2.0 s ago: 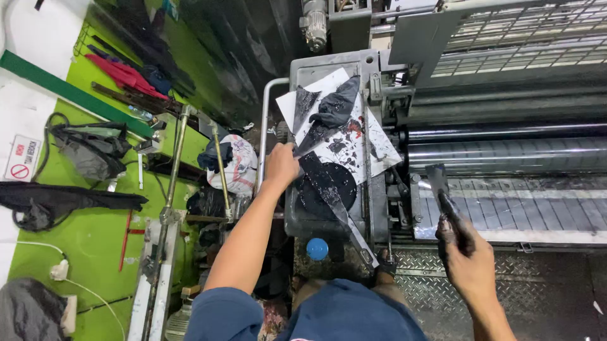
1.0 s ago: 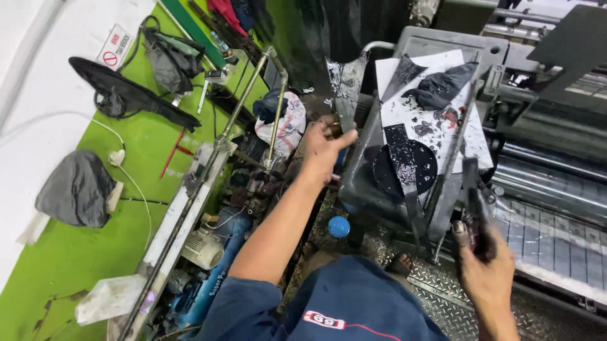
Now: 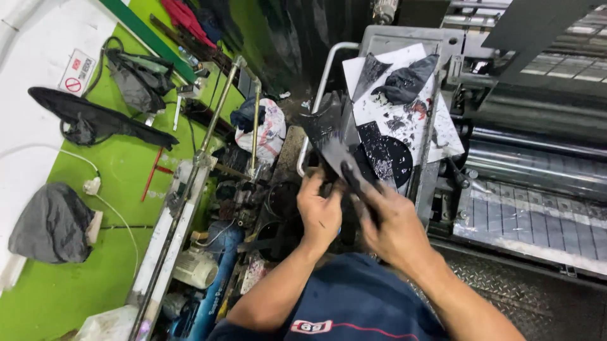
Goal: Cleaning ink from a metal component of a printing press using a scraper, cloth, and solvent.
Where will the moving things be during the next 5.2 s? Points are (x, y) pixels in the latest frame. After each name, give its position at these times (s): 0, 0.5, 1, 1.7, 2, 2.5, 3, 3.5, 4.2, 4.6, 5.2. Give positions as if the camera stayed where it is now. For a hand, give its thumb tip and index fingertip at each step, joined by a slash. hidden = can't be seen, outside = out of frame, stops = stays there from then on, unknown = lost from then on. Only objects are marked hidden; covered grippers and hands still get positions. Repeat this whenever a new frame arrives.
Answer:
ink-stained hand scraper: (349, 172) (343, 167) (346, 166) (414, 120) (430, 124) (356, 181) (345, 179) (341, 177) (332, 187) (387, 110) (421, 102)
triangular metal plate: (323, 131) (324, 139) (322, 143) (303, 159) (307, 152) (328, 146) (321, 148) (320, 147) (303, 152) (321, 164) (293, 180)
left hand: (343, 181)/(341, 170) (346, 191)/(341, 183) (341, 187)/(339, 180) (321, 194)/(316, 183) (320, 187)/(318, 181) (337, 184)/(327, 178) (330, 185)/(324, 183) (331, 187)/(324, 182) (312, 189)/(310, 186) (317, 201)/(316, 189) (296, 217)/(300, 208)
right hand: (358, 207)/(353, 184) (359, 203)/(349, 178) (361, 204)/(354, 182) (418, 136)/(416, 132) (426, 148)/(431, 133) (366, 207)/(359, 191) (363, 215)/(352, 196) (358, 207)/(348, 191) (344, 218)/(333, 202) (386, 133)/(389, 116) (425, 119)/(429, 108)

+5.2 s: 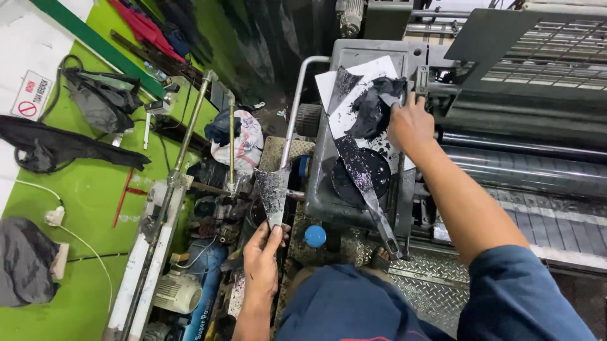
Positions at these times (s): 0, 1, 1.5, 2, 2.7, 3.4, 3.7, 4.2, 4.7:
triangular metal plate: (272, 193) (321, 92) (338, 75) (321, 72) (277, 79) (517, 100) outside outside outside
triangular metal plate: (342, 86) (342, 86) (342, 86) (338, 77) (405, 92) (500, 114) outside outside outside
left hand: (278, 232)/(282, 221) (334, 126)/(319, 125) (337, 102)/(327, 100) (332, 102)/(313, 101) (293, 48)/(286, 66) (485, 157)/(467, 162) outside outside outside
right hand: (398, 121)/(402, 110) (533, 195)/(553, 176) (556, 333)/(574, 325) (551, 321)/(566, 309) (519, 333)/(525, 336) outside outside outside outside

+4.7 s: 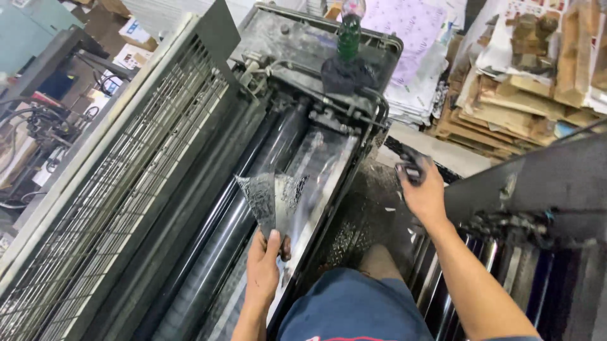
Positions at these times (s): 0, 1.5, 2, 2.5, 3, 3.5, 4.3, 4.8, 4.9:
triangular metal plate: (259, 199) (273, 152) (295, 197) outside outside outside outside outside outside
triangular metal plate: (286, 197) (294, 128) (315, 175) outside outside outside outside outside outside
black cleaning cloth: (347, 76) outside (367, 223) outside outside outside outside outside outside
plastic bottle of green solvent: (350, 30) (350, 30) (318, 77) (286, 125) outside outside outside outside outside
left hand: (274, 235)/(284, 238) (306, 170)/(306, 168) (331, 201)/(339, 195) (328, 322)/(326, 306) outside outside outside outside outside
right hand: (400, 171)/(405, 156) outside unknown

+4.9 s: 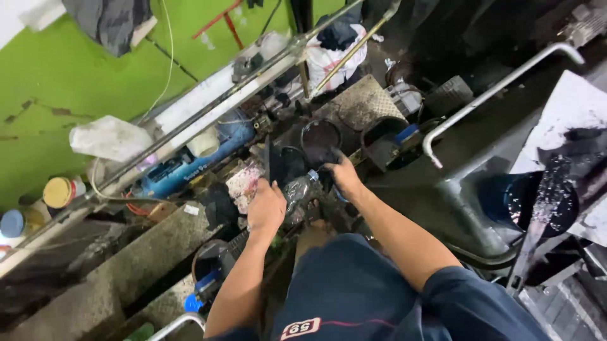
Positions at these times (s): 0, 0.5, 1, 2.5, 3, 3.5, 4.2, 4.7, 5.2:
triangular metal plate: (267, 159) (266, 142) (308, 104) (443, 105) (328, 100) (330, 155) (411, 146) (408, 165) (402, 151)
triangular metal plate: (280, 165) (290, 153) (351, 112) hidden hidden (527, 159) stops
black cleaning cloth: (328, 163) (320, 149) (402, 118) outside outside outside outside (420, 119) (434, 104)
plastic bottle of green solvent: (298, 191) (287, 180) (376, 155) (581, 97) (502, 94) outside outside stops
left hand: (274, 185)/(267, 191) (272, 172)/(261, 177) (315, 139)/(315, 146) (424, 130)/(425, 134) (318, 138)/(324, 137) (316, 187)/(319, 183) (400, 176)/(404, 175) (405, 182)/(409, 193) (396, 182)/(396, 182)
right hand: (321, 166)/(324, 151) (317, 152)/(324, 146) (399, 144)/(415, 98) outside (605, 80)/outside outside outside (426, 113)/(443, 115) (422, 112)/(431, 118)

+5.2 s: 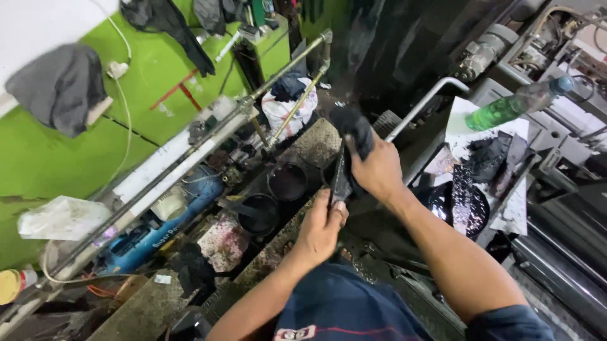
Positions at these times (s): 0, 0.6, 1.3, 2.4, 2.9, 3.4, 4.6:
triangular metal plate: (339, 175) (319, 191) (330, 192) (317, 166) (320, 184) (318, 187) (314, 175)
black cleaning cloth: (353, 133) (314, 173) (336, 158) (358, 126) (328, 145) (308, 146) (341, 147)
left hand: (340, 204)/(341, 203) (325, 201)/(329, 204) (340, 212)/(339, 203) (313, 201)/(307, 183) (321, 201)/(314, 186) (320, 201)/(320, 193) (312, 204)/(318, 198)
right hand: (344, 141)/(355, 144) (324, 197)/(312, 171) (331, 143)/(353, 154) (375, 106)/(354, 114) (323, 129)/(328, 149) (316, 165)/(324, 133) (354, 103)/(341, 121)

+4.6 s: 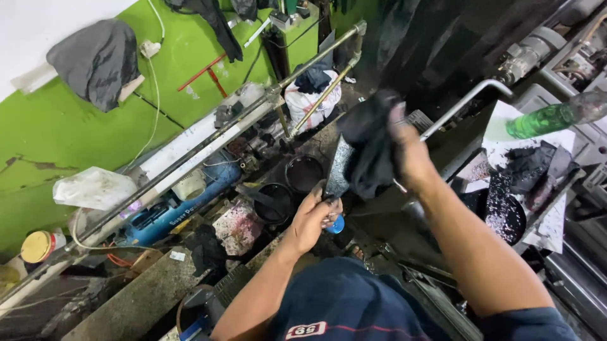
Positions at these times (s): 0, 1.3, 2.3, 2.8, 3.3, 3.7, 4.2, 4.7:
triangular metal plate: (339, 169) (333, 159) (344, 169) (347, 170) (339, 176) (349, 197) (350, 169) (347, 179)
black cleaning cloth: (370, 144) (369, 149) (391, 175) (392, 170) (384, 158) (378, 169) (387, 162) (429, 158)
left hand: (333, 198)/(339, 193) (330, 183)/(349, 200) (344, 175)/(338, 200) (346, 184)/(346, 196) (327, 174)/(345, 191) (343, 187)/(362, 194) (356, 192)/(349, 169) (334, 174)/(345, 204)
right hand: (391, 100)/(371, 117) (361, 135)/(359, 150) (373, 152)/(383, 166) (393, 149)/(395, 148) (391, 168)/(397, 129) (368, 138)/(377, 159) (397, 184)/(397, 125) (451, 133)/(436, 145)

